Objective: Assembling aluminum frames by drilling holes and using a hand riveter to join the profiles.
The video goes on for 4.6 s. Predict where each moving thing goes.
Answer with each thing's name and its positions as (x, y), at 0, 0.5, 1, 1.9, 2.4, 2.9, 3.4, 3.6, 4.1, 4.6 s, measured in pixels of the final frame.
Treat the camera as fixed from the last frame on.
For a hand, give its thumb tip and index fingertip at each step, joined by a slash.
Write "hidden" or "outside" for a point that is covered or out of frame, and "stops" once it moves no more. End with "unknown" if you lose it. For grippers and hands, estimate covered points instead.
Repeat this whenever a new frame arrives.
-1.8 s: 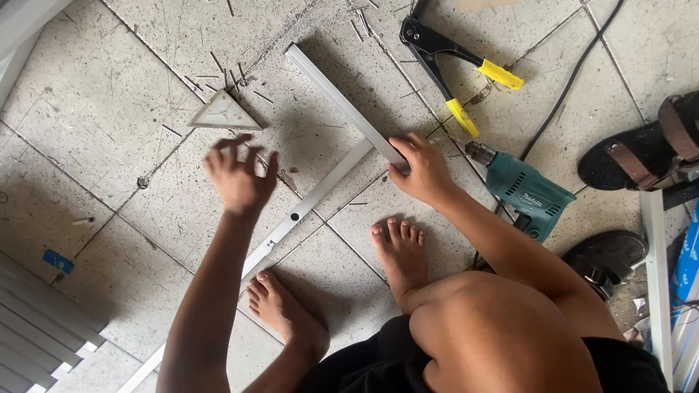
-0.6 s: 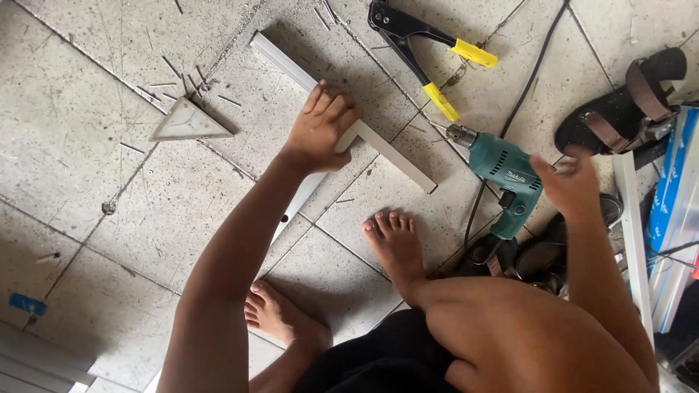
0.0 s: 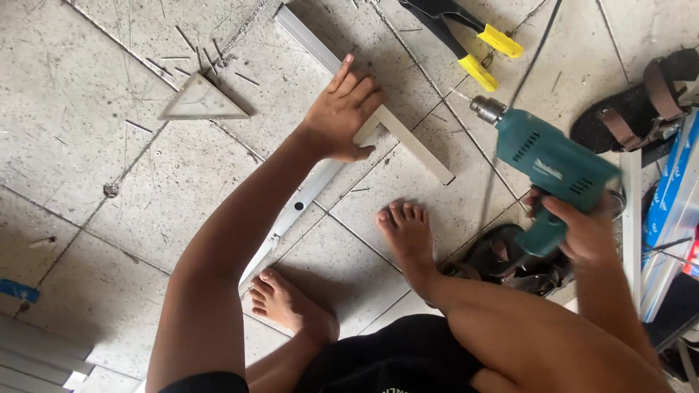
aluminum frame with crossbar: (299, 205) (296, 211) (296, 210) (311, 203) (315, 201) (312, 199) (304, 198) (300, 201) (287, 205) (287, 205)
teal electric drill: (549, 167) (430, 192) (426, 182) (389, 190) (387, 195) (386, 195) (387, 179) (429, 187) (523, 160) (528, 176)
black hand riveter with yellow grips: (455, 26) (455, 26) (455, 26) (455, 26) (455, 26) (455, 26) (455, 26) (455, 26) (455, 26) (444, 40)
left hand: (368, 144)/(383, 96) (366, 143)/(378, 104) (367, 147)/(381, 105) (370, 152)/(383, 108) (370, 152)/(384, 108) (369, 152)/(382, 106) (369, 145)/(378, 103) (362, 146)/(379, 98) (367, 142)/(350, 85) (402, 192)/(380, 198)
right hand: (546, 206)/(560, 169) (498, 249)/(478, 181) (502, 242)/(467, 171) (453, 220)/(396, 202) (446, 226)/(391, 205) (441, 220)/(387, 202) (459, 198)/(387, 173) (497, 216)/(449, 171) (522, 183)/(514, 173) (440, 73)/(460, 10)

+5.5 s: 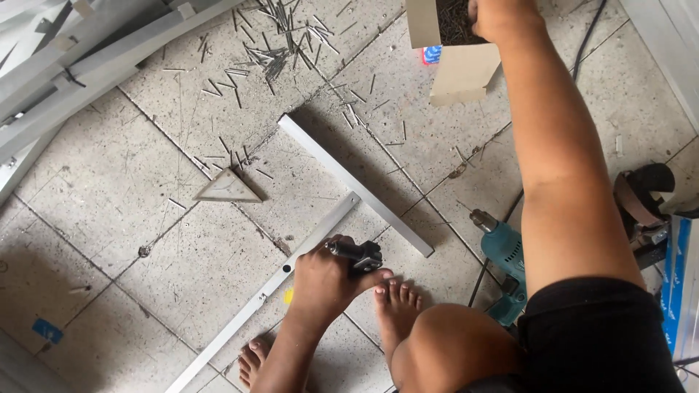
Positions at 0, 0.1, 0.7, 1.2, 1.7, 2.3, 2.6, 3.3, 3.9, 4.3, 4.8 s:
aluminum frame with crossbar: (287, 267) (287, 267) (287, 267) (287, 267) (287, 267) (287, 267) (287, 267) (286, 235) (278, 253) stops
black hand riveter with yellow grips: (347, 257) (347, 255) (322, 278) (326, 286) (323, 275) (362, 236) (374, 230) (357, 216) (377, 201) (376, 215) (374, 215)
small metal rivet: hidden hidden (359, 241) (372, 253) (364, 213) (326, 185) hidden hidden hidden hidden hidden
left hand: (391, 270)/(366, 259) (394, 263)/(364, 256) (360, 256)/(344, 248) (364, 268)/(350, 251) (363, 254)/(344, 238) (393, 219)/(372, 232) (370, 236)/(354, 218) (349, 180)/(353, 164) (350, 196)/(339, 182) (329, 190)/(371, 188) (327, 189)/(371, 188)
right hand: (480, 23)/(475, 16) (478, 26)/(472, 19) (368, 238)/(356, 241) (379, 245)/(369, 244) (384, 263)/(370, 213) (369, 284)/(359, 257) (384, 266)/(397, 267) (390, 241)/(399, 231) (401, 226)/(424, 219) (418, 246)/(430, 233) (414, 244)/(433, 232)

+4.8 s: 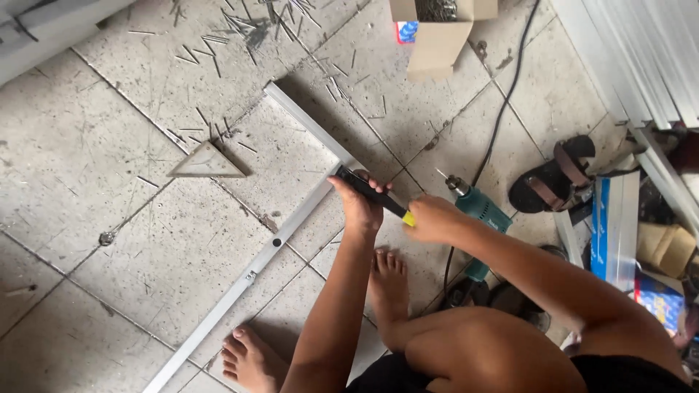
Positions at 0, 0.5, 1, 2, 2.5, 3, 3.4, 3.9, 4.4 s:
aluminum frame with crossbar: (277, 242) (277, 242) (277, 242) (277, 242) (277, 242) (272, 269) (113, 347) outside outside
black hand riveter with yellow grips: (377, 194) (388, 201) (384, 197) (461, 126) (432, 103) hidden hidden hidden hidden
left hand: (324, 177)/(366, 174) (334, 178)/(373, 179) (329, 176)/(370, 176) (388, 277)/(383, 230) (207, 388)/(168, 367) (205, 374)/(188, 366) outside unknown
right hand: (406, 226)/(420, 214) (420, 246)/(435, 240) (413, 237)/(424, 222) (486, 156)/(499, 152) (384, 165)/(380, 145) (356, 156)/(353, 153) (267, 132)/(251, 131) outside outside

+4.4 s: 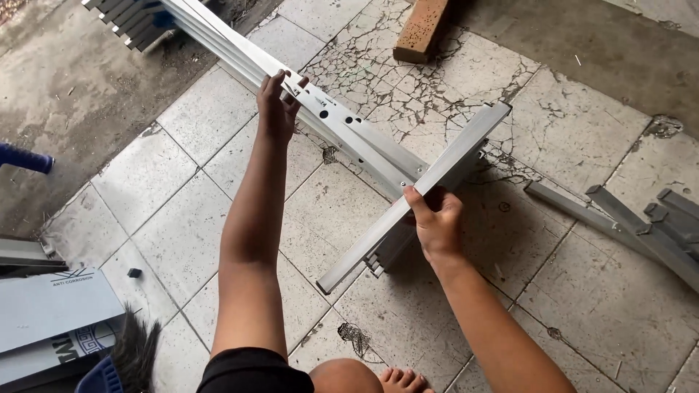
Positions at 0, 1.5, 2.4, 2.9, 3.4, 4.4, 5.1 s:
aluminum frame with crossbar: (324, 114) (332, 49) (333, 26) (322, 55) (327, 62) (347, 102) (334, 120)
left hand: (280, 77)/(287, 73) (288, 39)/(279, 27) (287, 31)/(291, 9) (287, 52)/(284, 36) (295, 56)/(289, 42) (276, 115)/(265, 102) (300, 133)/(299, 96)
right hand: (409, 191)/(414, 206) (447, 100)/(460, 118) (451, 64)/(456, 72) (429, 103)/(435, 114) (432, 113)/(437, 120) (422, 169)/(452, 155) (406, 191)/(440, 173)

